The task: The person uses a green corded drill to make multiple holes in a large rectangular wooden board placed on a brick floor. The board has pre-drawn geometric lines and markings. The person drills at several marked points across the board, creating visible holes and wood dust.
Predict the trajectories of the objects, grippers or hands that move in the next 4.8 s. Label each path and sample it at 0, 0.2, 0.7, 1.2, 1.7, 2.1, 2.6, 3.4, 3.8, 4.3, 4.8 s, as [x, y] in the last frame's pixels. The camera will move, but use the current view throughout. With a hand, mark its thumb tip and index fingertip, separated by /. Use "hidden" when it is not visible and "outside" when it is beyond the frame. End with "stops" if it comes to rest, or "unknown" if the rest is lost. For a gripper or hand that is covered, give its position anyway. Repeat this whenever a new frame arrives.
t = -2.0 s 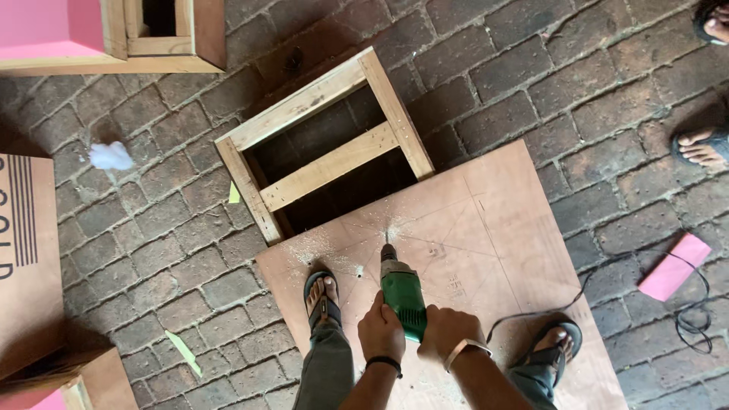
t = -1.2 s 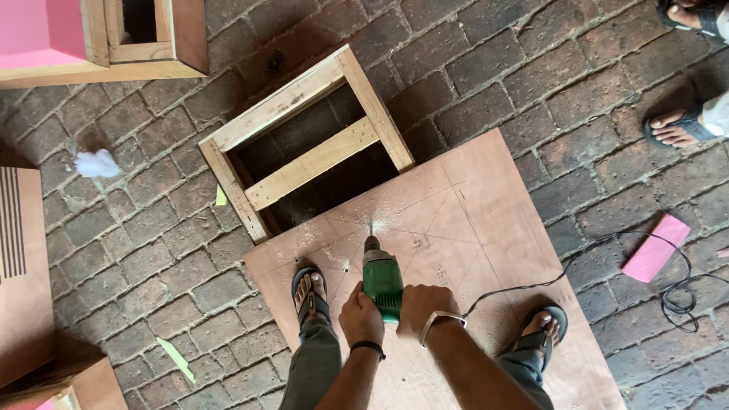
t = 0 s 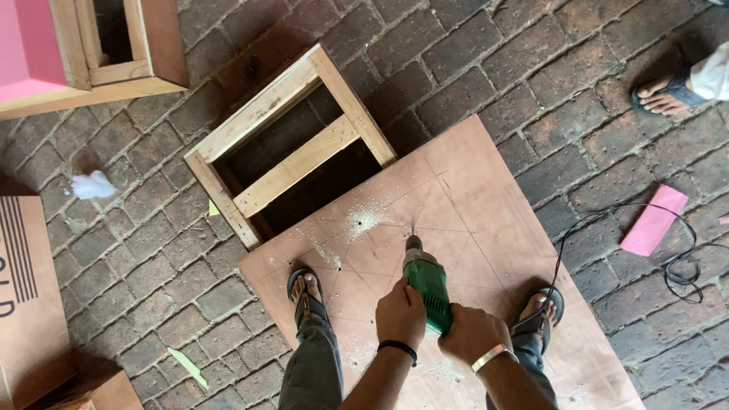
green corded drill: [426, 285] [429, 280] [432, 274] [421, 275] [416, 287] [402, 349] [401, 332] [404, 326] [398, 329] [461, 350] [473, 342]
left hand: [410, 285]/[408, 278] [412, 282]/[411, 277] [417, 268]/[416, 278] [403, 271]/[402, 281] [394, 295]/[391, 294] [386, 354]/[380, 345] [386, 338]/[381, 336] [381, 330]/[384, 330] [376, 320]/[381, 325] [442, 344]/[437, 340] [452, 340]/[446, 334]
right hand: [447, 336]/[452, 324] [450, 334]/[453, 321] [451, 320]/[456, 311] [436, 320]/[445, 311] [426, 340]/[429, 322] [420, 378]/[426, 377] [424, 387]/[430, 372] [420, 384]/[430, 371] [413, 376]/[423, 361] [476, 405]/[478, 391] [487, 398]/[490, 389]

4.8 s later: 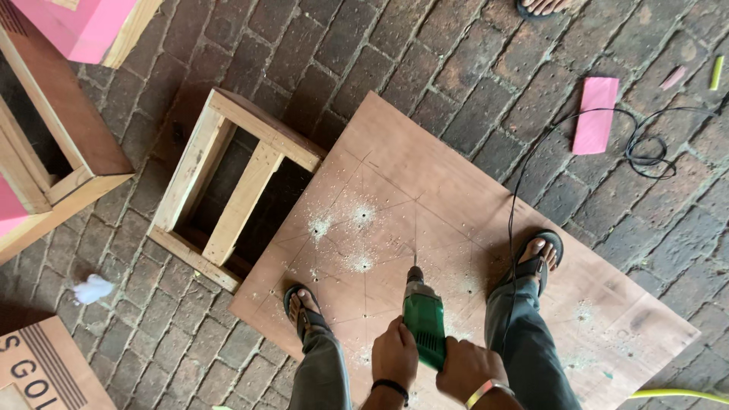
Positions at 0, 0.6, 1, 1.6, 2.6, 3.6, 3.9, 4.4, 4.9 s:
green corded drill: [424, 318] [430, 322] [426, 324] [425, 320] [421, 308] [494, 296] [493, 298] [494, 288] [484, 309]
left hand: [402, 324]/[403, 319] [414, 335]/[408, 325] [412, 334]/[406, 325] [405, 326]/[404, 321] [395, 319]/[394, 327] [485, 291]/[478, 294] [480, 284]/[481, 290] [474, 285]/[480, 292] [453, 272]/[462, 288]
right hand: [446, 370]/[453, 359] [459, 372]/[463, 360] [457, 377]/[461, 364] [450, 372]/[457, 359] [440, 353]/[445, 340] [512, 350]/[510, 338] [511, 341]/[517, 334] [514, 340]/[518, 333] [492, 334]/[498, 326]

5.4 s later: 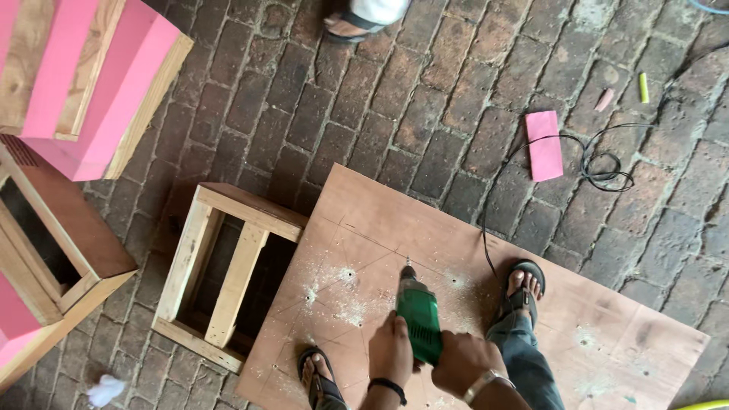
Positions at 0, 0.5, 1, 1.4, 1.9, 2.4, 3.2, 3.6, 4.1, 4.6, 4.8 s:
green corded drill: [418, 314] [402, 296] [401, 294] [394, 283] [397, 295] [360, 293] [349, 275] [344, 273] [352, 273] [346, 260] [346, 271]
left hand: [398, 316]/[409, 318] [385, 295]/[394, 301] [381, 289]/[390, 295] [375, 285]/[387, 291] [371, 282]/[386, 293] [333, 298]/[343, 295] [329, 269]/[330, 281] [323, 269]/[325, 283] [326, 271]/[330, 284] [323, 268]/[330, 276] [322, 279]/[328, 282]
right hand: [443, 361]/[448, 349] [424, 345]/[429, 333] [417, 335]/[425, 327] [411, 325]/[421, 320] [402, 329]/[411, 318] [378, 339]/[382, 326] [363, 314]/[373, 301] [360, 314]/[370, 304] [360, 311]/[369, 298] [358, 304]/[365, 290] [364, 315]/[372, 298]

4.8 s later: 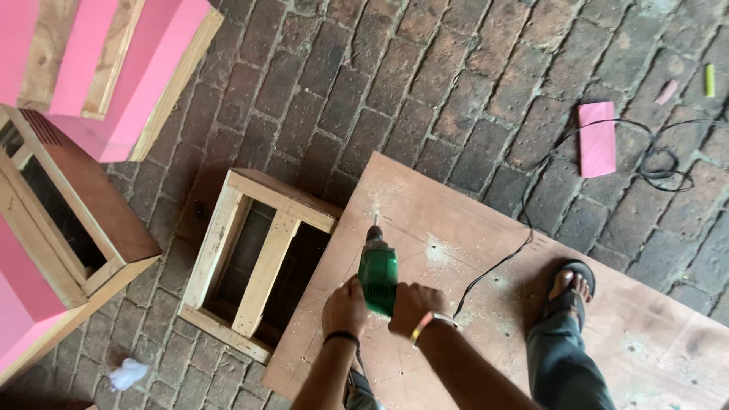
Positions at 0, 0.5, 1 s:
green corded drill: [378, 272] [450, 403] outside
left hand: [353, 279]/[358, 283] outside/[410, 395] outside
right hand: [397, 320]/[404, 302] outside outside

